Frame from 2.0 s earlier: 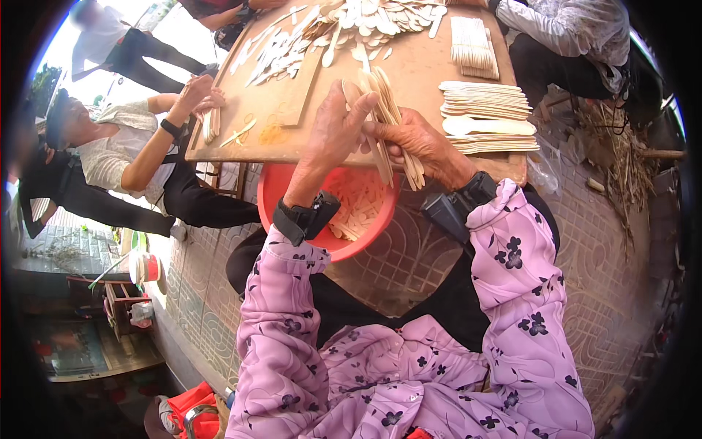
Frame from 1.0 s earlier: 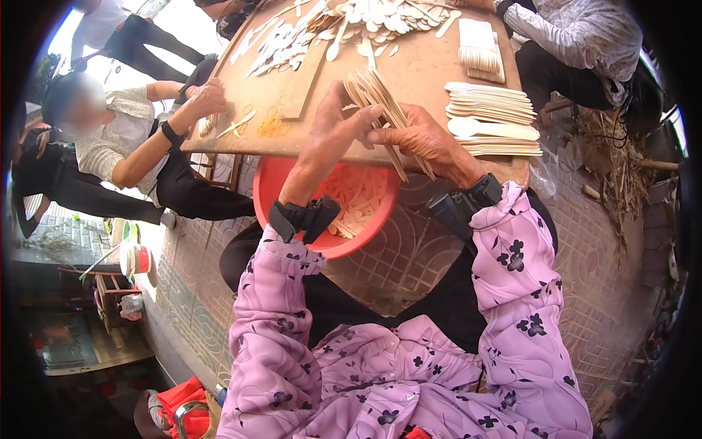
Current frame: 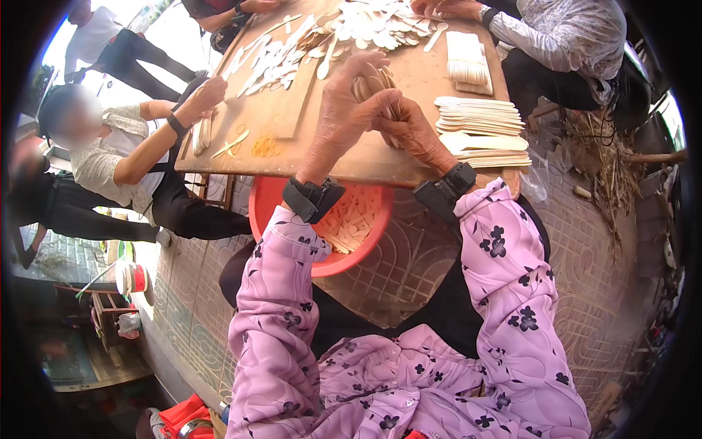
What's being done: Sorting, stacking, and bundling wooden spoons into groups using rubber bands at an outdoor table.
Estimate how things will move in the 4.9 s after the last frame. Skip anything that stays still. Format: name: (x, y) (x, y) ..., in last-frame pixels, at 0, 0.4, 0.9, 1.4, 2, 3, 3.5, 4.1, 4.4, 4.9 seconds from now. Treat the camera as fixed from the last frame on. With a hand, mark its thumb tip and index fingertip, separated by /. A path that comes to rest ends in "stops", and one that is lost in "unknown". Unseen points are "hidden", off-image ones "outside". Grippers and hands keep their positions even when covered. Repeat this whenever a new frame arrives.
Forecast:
bundle of wooden spoons: (380, 97) (385, 98) (387, 104) (394, 106) (395, 109) (403, 110) (399, 115) (367, 138) (395, 146) (457, 166)
left hand: (397, 94)/(382, 56) (399, 88)/(398, 73) (404, 89)/(405, 85) (400, 68)/(401, 83) (410, 114)/(406, 98) (408, 109)/(400, 97) (408, 106)/(396, 94) (351, 111)/(359, 112) (385, 123)/(391, 128) (430, 170)/(442, 149)
right hand: (369, 122)/(367, 107) (367, 123)/(368, 116) (367, 119)/(368, 121) (373, 125)/(375, 133) (378, 133)/(376, 128) (387, 136)/(385, 136) (386, 140)/(385, 141) (372, 159)/(384, 160) (411, 169)/(423, 165) (453, 187)/(459, 186)

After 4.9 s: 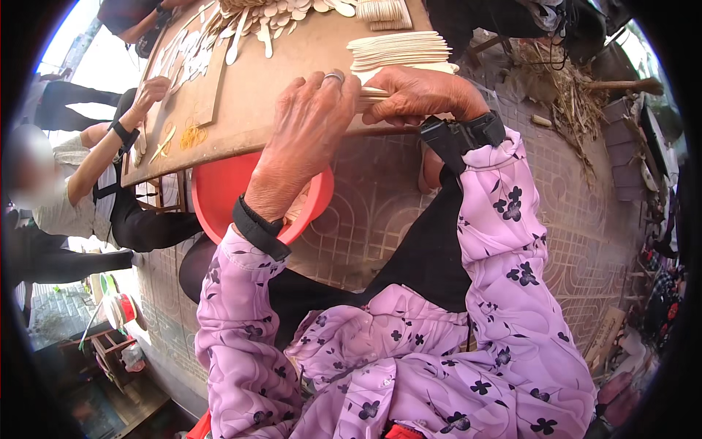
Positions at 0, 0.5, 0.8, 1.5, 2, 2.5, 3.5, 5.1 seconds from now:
bundle of wooden spoons: (367, 99) (393, 125) (386, 133) (405, 126) (397, 126) (387, 114) (411, 108) (406, 111)
left hand: (337, 109)/(345, 84) (368, 146)/(375, 114) (359, 143)/(370, 117) (368, 142)/(367, 120) (362, 145)/(361, 120) (356, 129)/(348, 114) (379, 121)/(377, 102) (388, 132)/(381, 102)
right hand: (367, 121)/(376, 120) (396, 152)/(405, 152) (397, 155)/(397, 152) (414, 66)/(413, 59) (405, 72)/(405, 64) (397, 58)/(397, 53) (419, 70)/(417, 60) (410, 68)/(405, 63)

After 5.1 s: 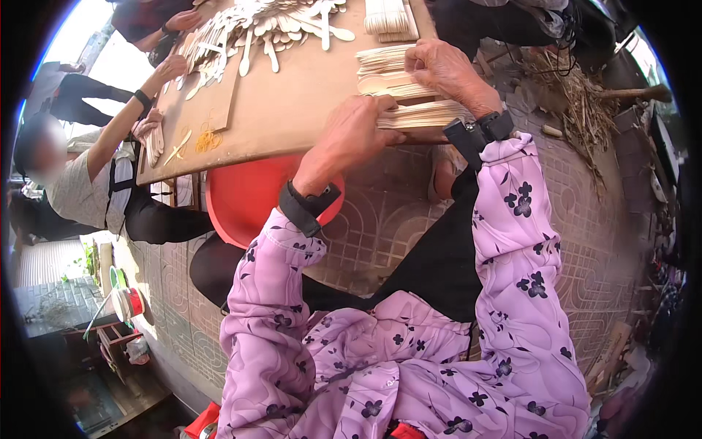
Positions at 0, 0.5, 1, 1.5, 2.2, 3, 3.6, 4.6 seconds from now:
bundle of wooden spoons: (417, 115) (412, 108) (415, 105) (415, 107) (409, 104) (395, 90) hidden hidden
left hand: (400, 136)/(393, 107) (392, 130)/(381, 107) (392, 122)/(383, 97) (395, 122)/(384, 96) (383, 114)/(375, 90) (409, 109)/(374, 63) (429, 93)/(390, 52) (440, 85)/(420, 53)
right hand: (421, 73)/(416, 69) (412, 83)/(412, 66) (416, 82)/(411, 65) (415, 84)/(411, 66) (406, 86)/(411, 69) (429, 111)/(419, 66) (435, 76)/(423, 47) (420, 83)/(415, 51)

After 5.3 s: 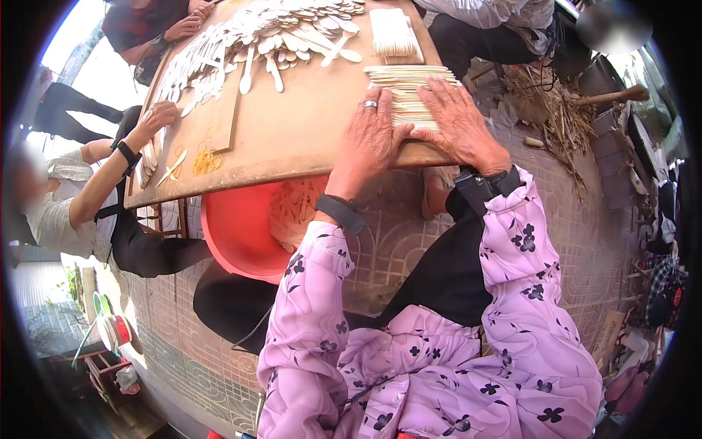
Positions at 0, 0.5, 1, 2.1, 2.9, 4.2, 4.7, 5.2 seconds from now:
bundle of wooden spoons: (411, 119) (432, 126) stops
small bunch of wooden spoons: hidden hidden hidden hidden hidden (334, 46) (336, 45) (355, 59)
left hand: (409, 126)/(385, 92) (397, 113)/(374, 86) (377, 97)/(365, 95) (380, 99)/(371, 95) (342, 106)/(337, 104) (237, 221)/(232, 222) (328, 65)/(319, 54) (328, 86)/(321, 93)
right hand: (417, 126)/(424, 86) (488, 64)/(472, 60) (653, 211)/(621, 237) (501, 119)/(500, 105) (324, 76)/(314, 75) (340, 113)/(331, 117) (331, 117)/(324, 119) (353, 82)/(333, 93)

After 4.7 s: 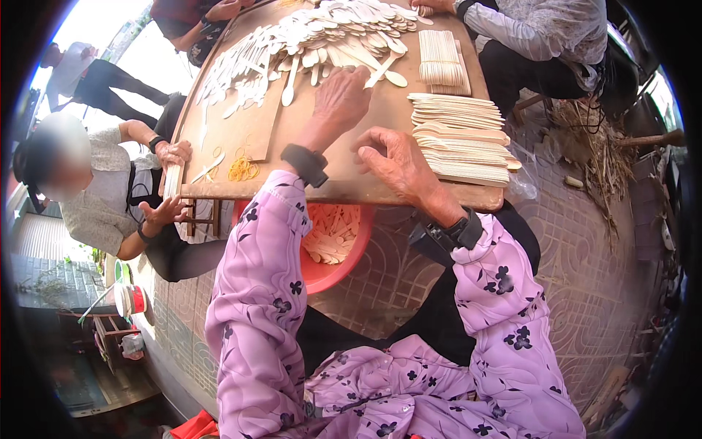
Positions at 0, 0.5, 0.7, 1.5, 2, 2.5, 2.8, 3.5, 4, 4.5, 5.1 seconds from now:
small bunch of wooden spoons: (380, 71) (396, 92) (413, 130) (381, 121) (341, 127) (364, 110) (347, 114) (346, 114) (351, 113) (363, 103) (396, 114)
left hand: (371, 90)/(363, 76) (368, 114)/(361, 119) (374, 153)/(371, 149) (354, 86)/(360, 81) (337, 125)/(336, 123) (375, 127)/(380, 118) (394, 136)/(398, 121) (405, 152)/(414, 127) (390, 143)/(391, 124) (358, 82)/(372, 69) (302, 138)/(314, 128)
right hand: (366, 150)/(359, 149) (391, 117)/(372, 123) (393, 122)/(377, 128) (364, 137)/(348, 161) (343, 143)/(333, 164) (349, 137)/(344, 137) (339, 140)/(339, 148) (325, 150)/(328, 152) (349, 136)/(342, 147) (361, 127)/(351, 146) (392, 116)/(376, 130)

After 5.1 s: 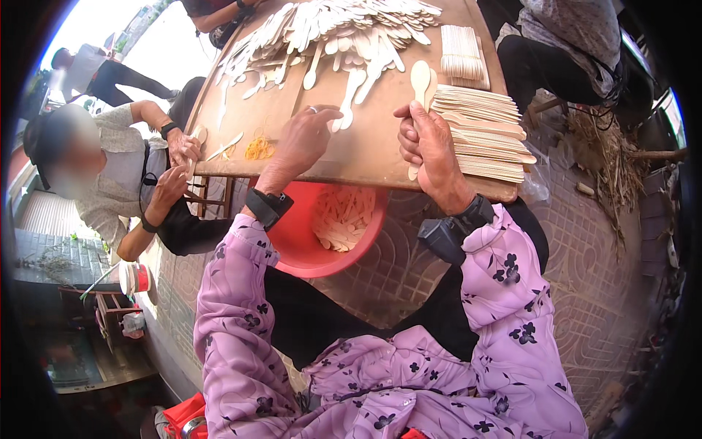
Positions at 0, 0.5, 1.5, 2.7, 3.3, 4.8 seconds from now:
small bunch of wooden spoons: (421, 101) (422, 106) (398, 123) (423, 110) (420, 118) (426, 108)
left hand: (324, 121)/(336, 113) (343, 110)/(332, 110) (379, 138)/(369, 145) (376, 99)/(361, 95) (385, 130)/(371, 136) (383, 54)/(365, 54)
right hand: (416, 105)/(399, 117) (415, 105)/(399, 115) (389, 120)/(384, 134) (410, 105)/(400, 122) (405, 121)/(396, 127) (415, 104)/(404, 120)

